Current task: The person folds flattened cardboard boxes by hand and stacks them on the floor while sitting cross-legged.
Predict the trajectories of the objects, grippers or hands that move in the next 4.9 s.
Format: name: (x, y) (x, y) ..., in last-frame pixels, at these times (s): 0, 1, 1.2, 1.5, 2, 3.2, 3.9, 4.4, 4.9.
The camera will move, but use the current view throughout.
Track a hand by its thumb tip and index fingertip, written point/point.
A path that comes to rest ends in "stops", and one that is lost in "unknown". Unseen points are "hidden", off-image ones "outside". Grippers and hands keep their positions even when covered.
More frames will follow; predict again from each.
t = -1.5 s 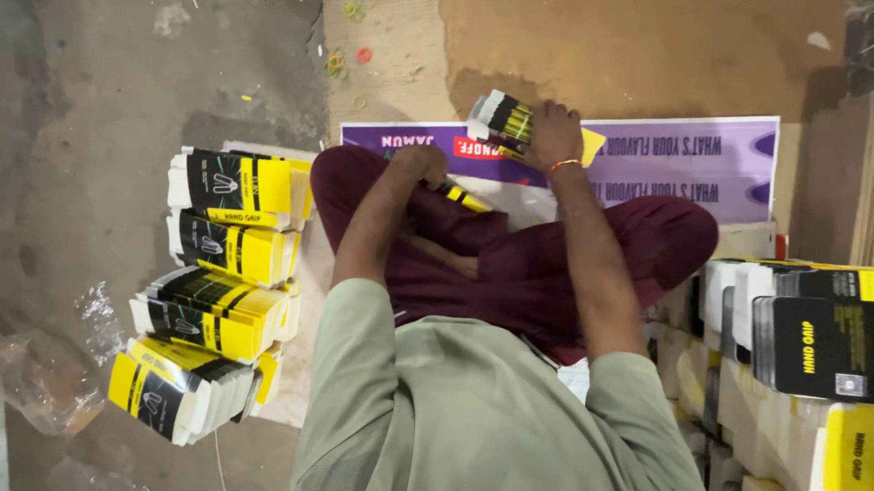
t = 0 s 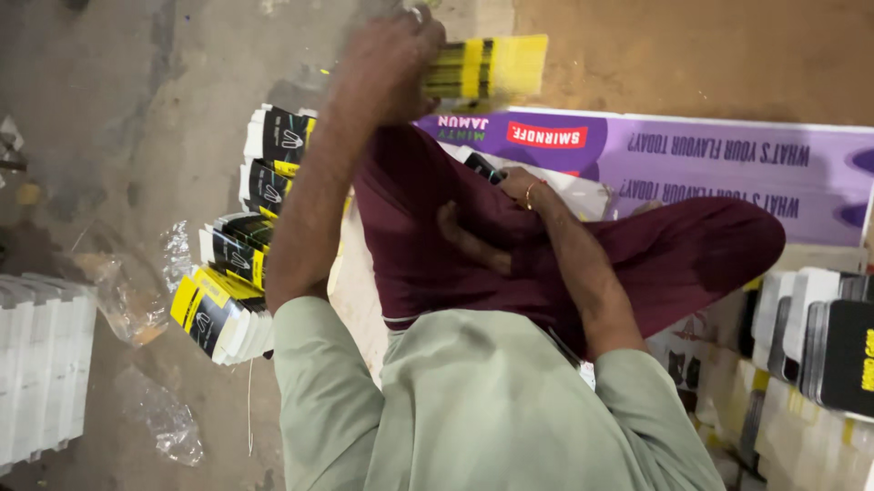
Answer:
bundle of flattened black and yellow boxes: (464, 71) (526, 129) (514, 135) (527, 132) (520, 129) (248, 188) (253, 191) (237, 187) (217, 177)
left hand: (432, 98)/(431, 41) (504, 140)/(511, 104) (513, 143)/(514, 105) (513, 147)/(521, 105) (511, 148)/(514, 100) (317, 266)/(335, 255) (369, 249)/(354, 224) (193, 276)/(175, 270) (232, 233)/(188, 230)
right hand: (489, 188)/(491, 185) (547, 145)/(576, 85) (526, 152)/(532, 119) (537, 142)/(544, 121) (537, 142)/(534, 112) (264, 185)/(267, 183) (281, 186)/(282, 187) (249, 182)/(250, 183) (238, 202)/(254, 167)

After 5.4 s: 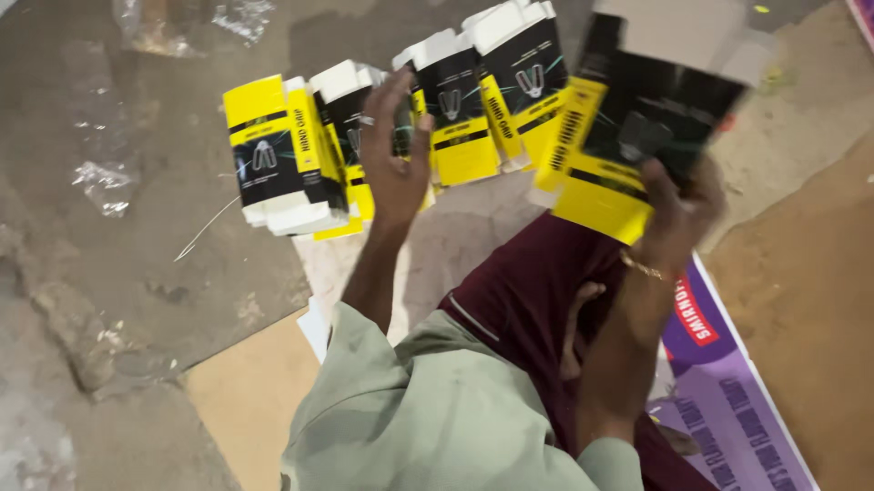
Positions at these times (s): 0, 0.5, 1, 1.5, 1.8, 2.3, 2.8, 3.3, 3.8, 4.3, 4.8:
bundle of flattened black and yellow boxes: (645, 123) (464, 133) (771, 281) (734, 325) (742, 320) (728, 316) (727, 318) (727, 317) (721, 310) (713, 306) (710, 301)
left hand: (426, 119)/(406, 81) (443, 183)/(434, 155) (705, 284)/(773, 219) (702, 318)/(742, 287) (721, 323)/(754, 270) (712, 319)/(763, 272) (711, 316)/(773, 290) (719, 316)/(767, 299) (728, 310)/(756, 307) (708, 326)/(764, 308) (718, 323)/(780, 309)
right hand: (640, 157)/(664, 140) (487, 150)/(501, 132) (745, 301)/(798, 296) (723, 352)/(784, 344) (728, 341)/(789, 350) (719, 337)/(764, 364) (724, 352)/(763, 379) (766, 349)/outside (704, 329)/(755, 325) (720, 353)/(763, 362) (715, 346)/(744, 369)

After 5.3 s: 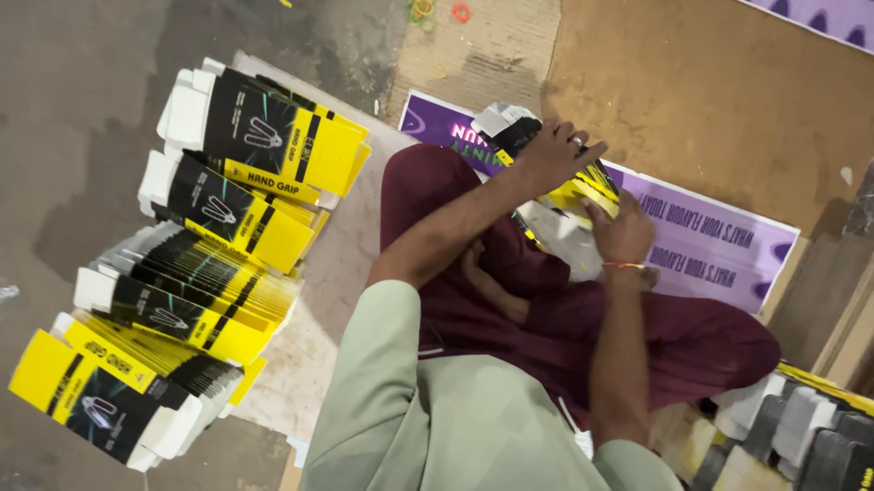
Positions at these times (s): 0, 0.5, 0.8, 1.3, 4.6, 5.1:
bunch of coloured rubber bands: (437, 12) (437, 12) (437, 12) outside hidden hidden
left hand: (576, 162)/(603, 141) (564, 166)/(597, 117) (505, 7)/outside outside (459, 48)/(455, 33) (447, 58)/(454, 54)
right hand: (586, 198)/(619, 200) (565, 187)/(600, 170) (563, 185)/(604, 162) (560, 178)/(602, 159) (579, 180)/(618, 161) (577, 177)/(618, 159)

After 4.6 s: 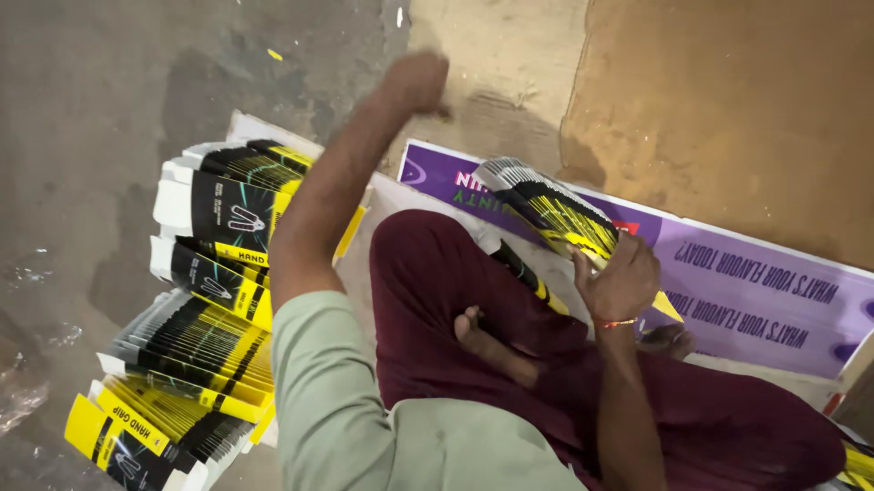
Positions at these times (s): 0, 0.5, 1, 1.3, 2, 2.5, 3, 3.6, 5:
bundle of flattened black and yellow boxes: (557, 218) (559, 216) (559, 205) (565, 207) (556, 236) (531, 231) (535, 213) (527, 210) outside
right hand: (575, 249)/(621, 231) (573, 247)/(620, 228) (577, 241)/(622, 218) (578, 237)/(620, 218) (566, 255)/(610, 234) (568, 261)/(607, 248) (580, 251)/(614, 260) (577, 257)/(609, 254) (585, 228)/(603, 215)

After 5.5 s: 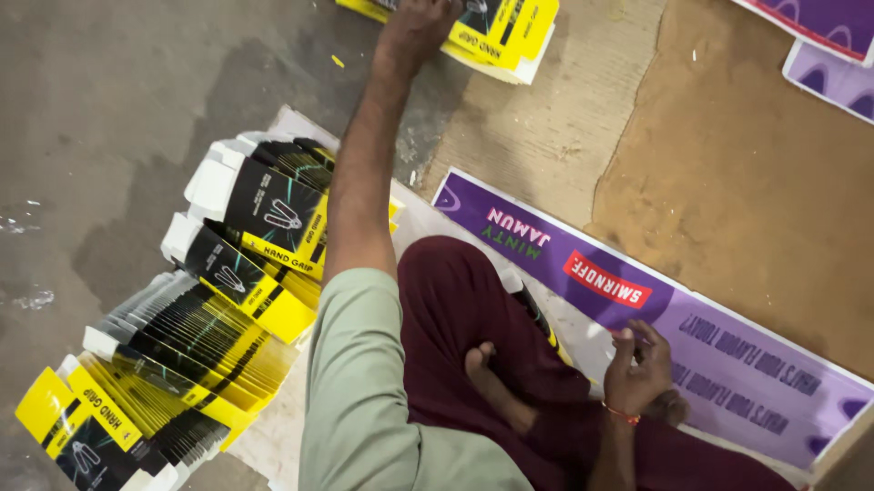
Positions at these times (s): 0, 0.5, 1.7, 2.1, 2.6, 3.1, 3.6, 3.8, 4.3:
bundle of flattened black and yellow boxes: (464, 20) (473, 31) (423, 87) stops
bundle of flattened black and yellow boxes: (270, 207) (270, 207) (270, 207) (272, 201) (272, 197) (279, 152) (610, 312) (597, 299) (593, 315)
left hand: (448, 18)/(452, 11) (456, 17)/(465, 1) (414, 374)/(363, 338) (415, 378)/(367, 343) (421, 377)/(372, 342) (421, 376)/(372, 344) (573, 324)/(613, 265) (573, 303)/(614, 269) (571, 320)/(595, 285)
right hand: (628, 329)/(640, 322) (617, 325)/(624, 319) (306, 224)/(331, 199) (298, 232)/(319, 207) (303, 227)/(319, 207) (323, 207)/(334, 185) (620, 345)/(649, 328) (608, 341)/(648, 310) (595, 345)/(661, 337)

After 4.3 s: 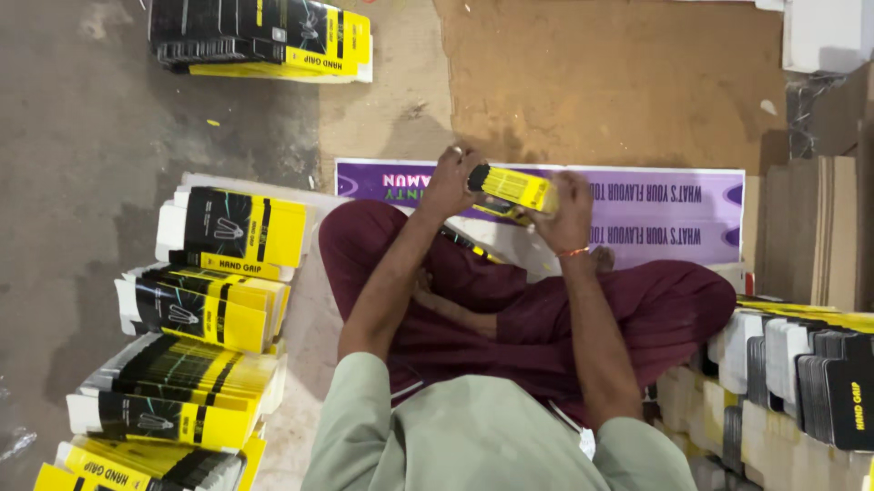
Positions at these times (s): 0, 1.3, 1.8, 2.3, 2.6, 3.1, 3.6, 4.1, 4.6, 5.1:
bundle of flattened black and yellow boxes: (511, 191) (509, 185) (509, 182) (510, 187) (500, 182) (492, 177) (487, 181) (487, 175) (486, 113) outside
left hand: (491, 198)/(486, 155) (506, 195)/(485, 153) (515, 189)/(506, 148) (514, 187)/(517, 161) (528, 206)/(526, 159) (523, 184)/(533, 149) (530, 194)/(534, 154) (536, 200)/(541, 158) (502, 128)/(516, 102) (390, 17)/outside
right hand: (522, 210)/(555, 168) (533, 199)/(551, 169) (542, 202)/(570, 195) (548, 208)/(572, 195) (543, 208)/(569, 204) (543, 203)/(569, 208) (544, 203)/(564, 198) (543, 201)/(564, 197) (559, 181)/(610, 159) (514, 183)/(539, 155)

